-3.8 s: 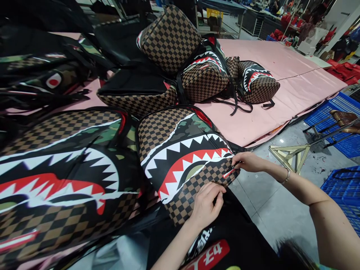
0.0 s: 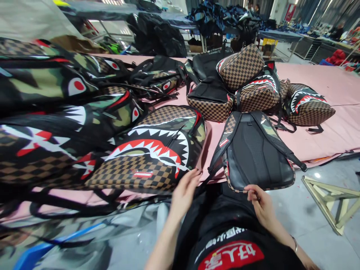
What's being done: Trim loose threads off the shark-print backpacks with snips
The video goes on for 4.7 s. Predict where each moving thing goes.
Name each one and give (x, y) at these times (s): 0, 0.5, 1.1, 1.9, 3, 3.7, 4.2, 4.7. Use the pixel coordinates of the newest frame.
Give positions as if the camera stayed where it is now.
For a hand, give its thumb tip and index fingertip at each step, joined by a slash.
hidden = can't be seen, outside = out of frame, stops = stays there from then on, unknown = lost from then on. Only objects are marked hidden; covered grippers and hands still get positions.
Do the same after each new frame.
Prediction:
checkered shark-print backpack: (256, 151) (257, 156) stops
thread snips with red tag: (256, 196) (258, 191) (233, 177) (236, 190) (231, 189) (222, 166) (236, 179) (233, 183)
left hand: (196, 176)/(195, 168) (222, 182)/(220, 179) (224, 197)/(220, 185) (219, 189)/(219, 190) (219, 186)/(216, 192) (225, 196)/(212, 183) (216, 190)/(219, 184) (218, 192)/(220, 185)
right hand: (251, 193)/(245, 191) (248, 188)/(246, 195) (225, 183)/(229, 186) (237, 195)/(239, 190) (231, 193)/(234, 190) (217, 173)/(220, 173) (238, 182)/(237, 178) (237, 184)/(235, 183)

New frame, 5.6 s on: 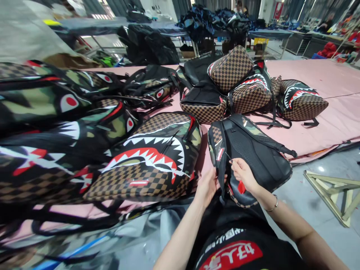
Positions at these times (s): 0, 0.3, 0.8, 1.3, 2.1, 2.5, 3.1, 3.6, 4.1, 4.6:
checkered shark-print backpack: (249, 157) (248, 160) (245, 163) (245, 163) (243, 163) (241, 167) (240, 166) (238, 165) stops
thread snips with red tag: (231, 162) (237, 165) (231, 171) (229, 170) (226, 164) (219, 159) (213, 158) (213, 157) (207, 166) (214, 150)
left hand: (216, 167)/(222, 167) (225, 163)/(222, 157) (220, 173)/(216, 165) (221, 174)/(217, 166) (216, 174)/(215, 166) (208, 177)/(207, 167) (207, 177)/(207, 167) (207, 176)/(207, 165) (209, 175)/(209, 164) (198, 171)/(203, 163)
right hand: (232, 162)/(231, 165) (235, 166)/(237, 166) (231, 173)/(233, 174) (226, 170)/(228, 172) (222, 166)/(223, 167) (221, 158)/(220, 159) (215, 158)/(213, 158) (215, 156)/(213, 156) (207, 165)/(206, 164) (215, 150)/(213, 149)

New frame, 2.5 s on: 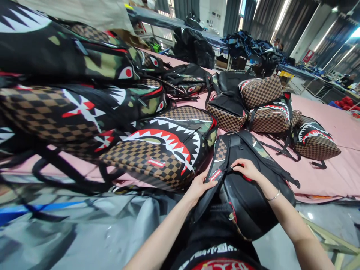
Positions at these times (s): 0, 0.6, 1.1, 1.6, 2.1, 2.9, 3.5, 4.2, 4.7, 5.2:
checkered shark-print backpack: (250, 184) (250, 182) (249, 181) (248, 182) (248, 183) (249, 183) (248, 182) (251, 175) (251, 183) (249, 185)
thread snips with red tag: (231, 168) (226, 165) (226, 165) (220, 171) (229, 158) (222, 165) (235, 160) (232, 174) (235, 181) (238, 165)
left hand: (218, 182)/(219, 172) (217, 182)/(217, 172) (218, 181)/(219, 170) (220, 181)/(221, 170) (214, 173)/(217, 167) (215, 172)/(218, 166) (212, 168)/(215, 161) (208, 182)/(209, 184) (197, 190)/(192, 199) (222, 140)/(221, 141)
right hand: (233, 168)/(232, 168) (227, 166)/(226, 165) (228, 164)/(226, 164) (220, 170)/(219, 169) (230, 158)/(229, 157) (223, 167)/(222, 165) (234, 160)/(234, 159) (223, 177)/(231, 181) (232, 183)/(232, 184) (238, 166)/(236, 165)

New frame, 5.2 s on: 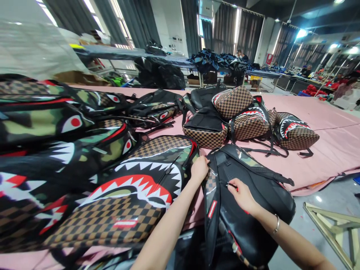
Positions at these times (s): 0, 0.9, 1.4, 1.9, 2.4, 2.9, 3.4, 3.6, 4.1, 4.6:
checkered shark-print backpack: (247, 201) (244, 202) (238, 199) (241, 188) (229, 183) (239, 186) (234, 187) (232, 186) (233, 185) (236, 185)
thread snips with red tag: (229, 185) (211, 166) (261, 161) (285, 189) (277, 195) (292, 167) (258, 200) (258, 203) (257, 194) (271, 204)
left hand: (207, 162)/(206, 164) (198, 166)/(200, 168) (194, 215)/(199, 212) unknown
right hand: (230, 187)/(228, 186) (210, 167)/(212, 166) (257, 165)/(258, 160) (277, 194)/(279, 190) (269, 197)/(273, 207) (281, 168)/(283, 173) (251, 204)/(254, 208) (250, 204)/(253, 207) (259, 197)/(259, 195) (272, 207)/(270, 208)

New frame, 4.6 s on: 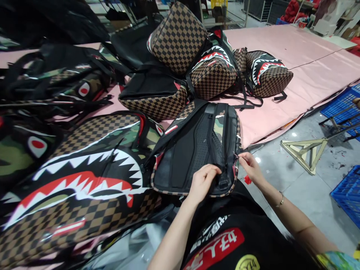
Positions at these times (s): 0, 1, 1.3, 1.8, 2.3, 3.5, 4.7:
thread snips with red tag: (238, 156) (234, 176) (232, 177) (227, 178) (232, 166) (230, 180) hidden
left hand: (216, 168)/(220, 174) (220, 175)/(223, 178) (220, 175)/(223, 178) (216, 175)/(218, 179) (218, 190)/(218, 184) (208, 183)/(208, 175) (192, 177)/(194, 170)
right hand: (239, 159)/(238, 160) (237, 178)/(236, 177) (235, 178)/(234, 177) (227, 178)/(228, 177) (225, 172)/(226, 166) (229, 186)/(227, 178) unknown

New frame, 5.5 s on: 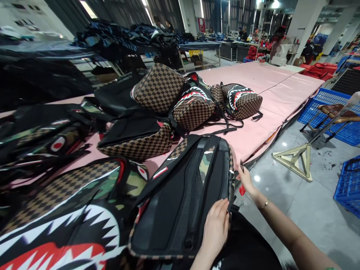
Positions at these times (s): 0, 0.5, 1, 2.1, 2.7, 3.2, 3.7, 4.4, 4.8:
checkered shark-print backpack: (186, 199) (185, 197) (166, 207) (199, 199) (183, 188) (137, 197) (127, 201) (96, 232) (93, 241)
thread snips with red tag: (242, 167) (238, 151) (224, 165) hidden (228, 167) (184, 211) (194, 209) (73, 213) (18, 247)
right hand: (238, 166)/(236, 167) (229, 154)/(230, 154) (201, 177)/(202, 155) unknown

